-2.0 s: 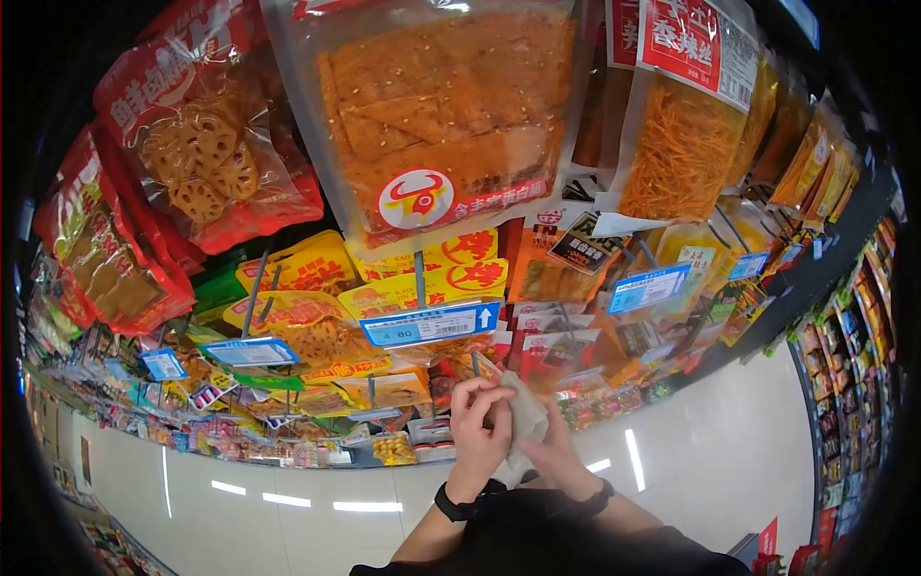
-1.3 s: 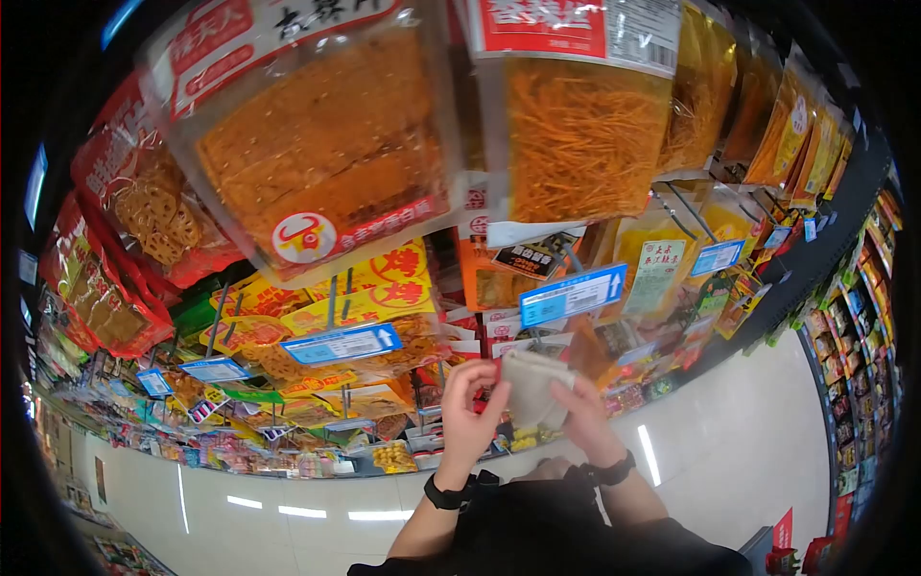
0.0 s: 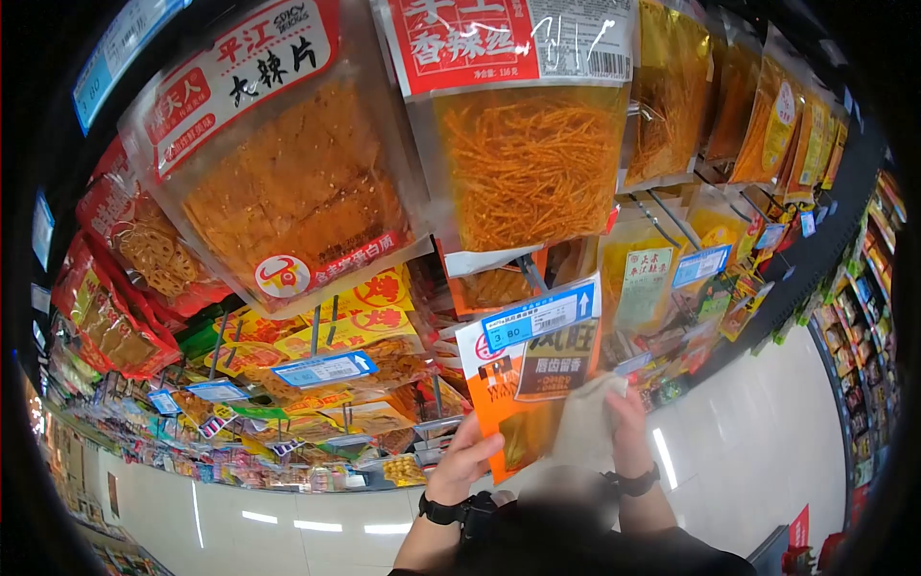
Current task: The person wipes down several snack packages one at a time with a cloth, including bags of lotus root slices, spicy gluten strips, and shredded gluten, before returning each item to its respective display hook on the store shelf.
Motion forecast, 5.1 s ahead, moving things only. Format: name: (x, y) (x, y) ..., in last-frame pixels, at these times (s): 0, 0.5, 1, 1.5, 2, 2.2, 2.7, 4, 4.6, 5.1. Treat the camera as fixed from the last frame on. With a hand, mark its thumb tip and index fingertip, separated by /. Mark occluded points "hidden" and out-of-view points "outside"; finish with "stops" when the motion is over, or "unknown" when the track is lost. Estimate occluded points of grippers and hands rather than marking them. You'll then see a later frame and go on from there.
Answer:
white cleaning cloth: (587, 422) (607, 409) (582, 422) (588, 444) (579, 415) (582, 378) (552, 386) (544, 408) (531, 442) (560, 444)
orange snack packet with black label: (530, 382) (512, 404) (540, 392) (555, 385) (566, 375) (553, 388) (529, 415) (504, 421) (484, 415) (513, 417)
left hand: (496, 438)/(509, 399) (467, 419)/(497, 405) (497, 419)/(524, 393) (513, 425)/(554, 400) (520, 410)/(546, 390) (517, 428)/(546, 406) (541, 468)/(543, 435) (510, 471)/(510, 439) (453, 433)/(481, 413) (515, 446)/(508, 412)
right hand: (608, 393)/(593, 378) (602, 436)/(610, 404) (596, 458)/(571, 440) (606, 466)/(584, 460) (596, 435)/(569, 423) (602, 404)/(582, 380) (567, 412)/(550, 386) (564, 432)/(543, 410) (552, 464)/(529, 448) (572, 445)/(559, 425)

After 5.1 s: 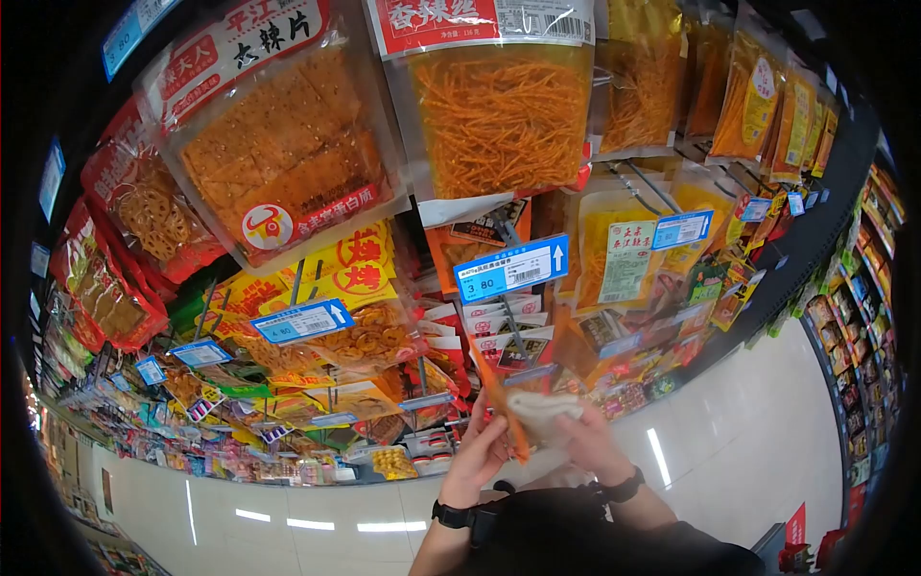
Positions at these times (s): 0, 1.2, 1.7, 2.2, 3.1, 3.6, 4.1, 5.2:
white cleaning cloth: (544, 418) (527, 445) (531, 428) (530, 415) (531, 405) (567, 367) (574, 350) (637, 326)
orange snack packet with black label: (497, 392) (509, 385) (515, 375) (514, 385) (524, 385) (508, 343) (510, 308) (501, 277)
blue price tag: (512, 269) (512, 269) (512, 269) (512, 269) (512, 269) (520, 259) (524, 237) (518, 268)
left hand: (498, 421)/(492, 388) (478, 407)/(507, 396) (481, 405)/(516, 394) (538, 451)/(531, 411) (530, 436)/(527, 410) (500, 391)/(481, 357) (501, 359)/(484, 331) (496, 337)/(463, 331)
right hand: (556, 418)/(543, 398) (548, 476)/(512, 461) (551, 452)/(518, 437) (548, 439)/(528, 418) (550, 413)/(526, 391) (617, 330)/(559, 314) (628, 313)/(587, 325) (658, 316)/(631, 297)

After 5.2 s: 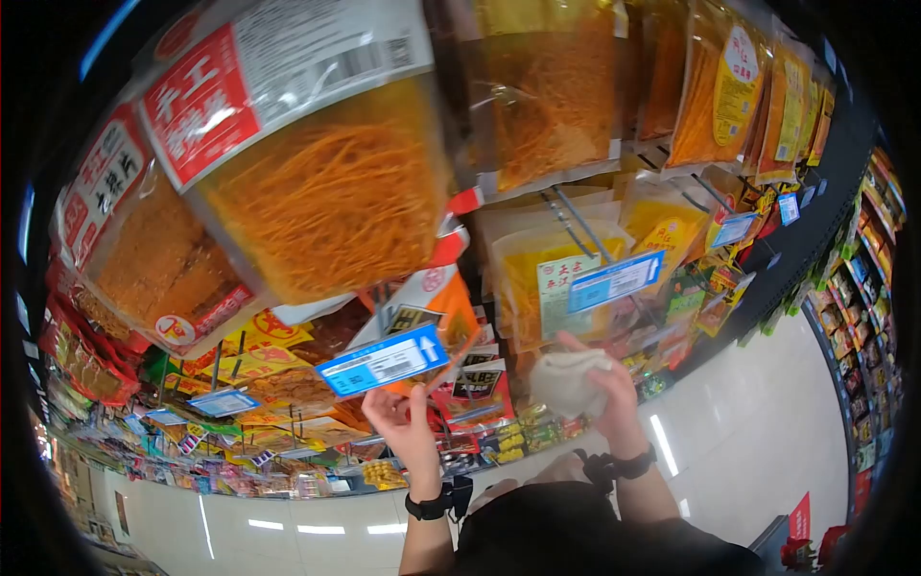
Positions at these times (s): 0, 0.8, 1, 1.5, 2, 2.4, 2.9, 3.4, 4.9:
white cleaning cloth: (568, 383) (623, 342) (630, 357) (630, 403) (608, 412) (627, 388) (636, 362) (645, 369) (644, 410)
yellow snack packet with pale green label: (561, 288) (561, 288) (574, 322) (563, 375) (556, 382) (568, 373) (595, 377) (633, 381) (599, 389)
left hand: (419, 391)/(387, 385) (551, 361)/(520, 344) (556, 369)/(540, 358) (560, 425)/(551, 381) (525, 403)/(560, 385) (534, 393)/(567, 372) (591, 410)/(591, 380) (625, 426)/(620, 389) (603, 451)/(592, 405)
right hand: (593, 373)/(566, 347) (637, 339)/(623, 327) (645, 344)/(631, 337) (650, 388)/(632, 380) (623, 444)/(616, 415) (628, 430)/(614, 407) (644, 384)/(634, 368) (658, 394)/(646, 375) (664, 428)/(647, 430)

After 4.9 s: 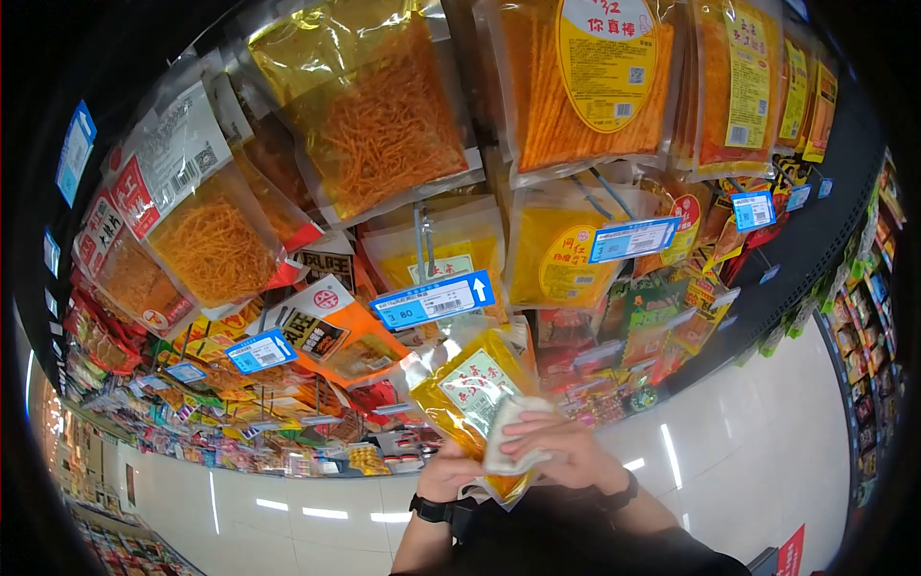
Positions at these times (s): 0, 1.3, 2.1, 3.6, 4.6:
white cleaning cloth: (518, 435) (634, 383) (508, 432) (497, 415) (594, 395)
yellow snack packet with pale green label: (475, 403) (509, 397) (486, 388) (474, 392) (475, 376)
left hand: (487, 466)/(491, 418) (476, 419)/(492, 402) (458, 442)/(487, 404) (490, 454)/(484, 405) (496, 411)/(448, 387)
right hand: (541, 459)/(515, 456) (633, 398)/(630, 373) (523, 468)/(492, 450) (524, 442)/(488, 426) (627, 387)/(606, 363)

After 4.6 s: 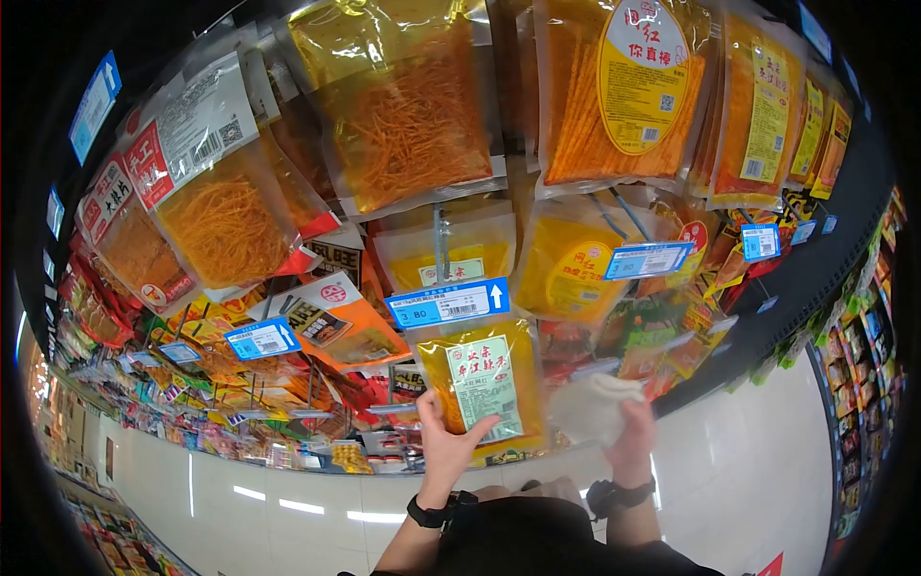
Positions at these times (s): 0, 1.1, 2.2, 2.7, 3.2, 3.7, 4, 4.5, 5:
white cleaning cloth: (593, 409) (452, 409) (494, 409) (613, 348) (615, 333) (635, 327) (662, 355) (650, 437) (627, 461)
yellow snack packet with pale green label: (479, 382) (456, 341) (454, 332) (462, 314) stops
yellow snack packet with oval label: (576, 269) (576, 269) (576, 269) (576, 269) (576, 269) (580, 267) (605, 305) (580, 406) (571, 422)
blue price tag: (449, 304) (448, 277) (449, 302) stops
left hand: (494, 418)/(448, 391) (476, 396)/(432, 367) (465, 372)/(426, 343) (513, 375)/(492, 358) (560, 316)/(517, 282) (567, 324)/(535, 297) (582, 352)/(576, 346) (532, 460)/(570, 431) (518, 477)/(566, 438)
right hand: (626, 403)/(606, 379) (494, 396)/(460, 397) (512, 424)/(495, 399) (629, 352)/(613, 330) (630, 329)/(613, 316) (649, 322)/(633, 309) (677, 339)/(663, 331) (667, 407)/(656, 392) (632, 495)/(619, 474)

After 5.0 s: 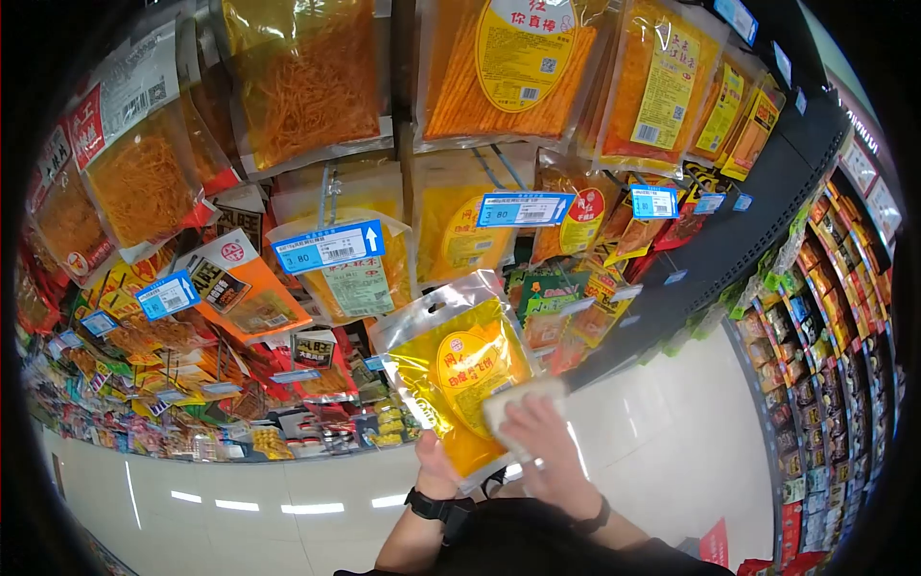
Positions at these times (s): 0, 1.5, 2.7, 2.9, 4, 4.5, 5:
white cleaning cloth: (522, 413) (560, 347) (518, 350) (507, 405) (612, 349) (534, 405) (510, 402)
yellow snack packet with oval label: (463, 377) hidden (464, 346) (465, 338) (506, 354) (493, 353) (496, 352)
right hand: (533, 448)/(515, 426) (576, 376)/(557, 355) (539, 384)/(517, 371) (533, 428)/(504, 429) (620, 359)/(612, 341) (557, 429)/(530, 417) (535, 432)/(503, 425)

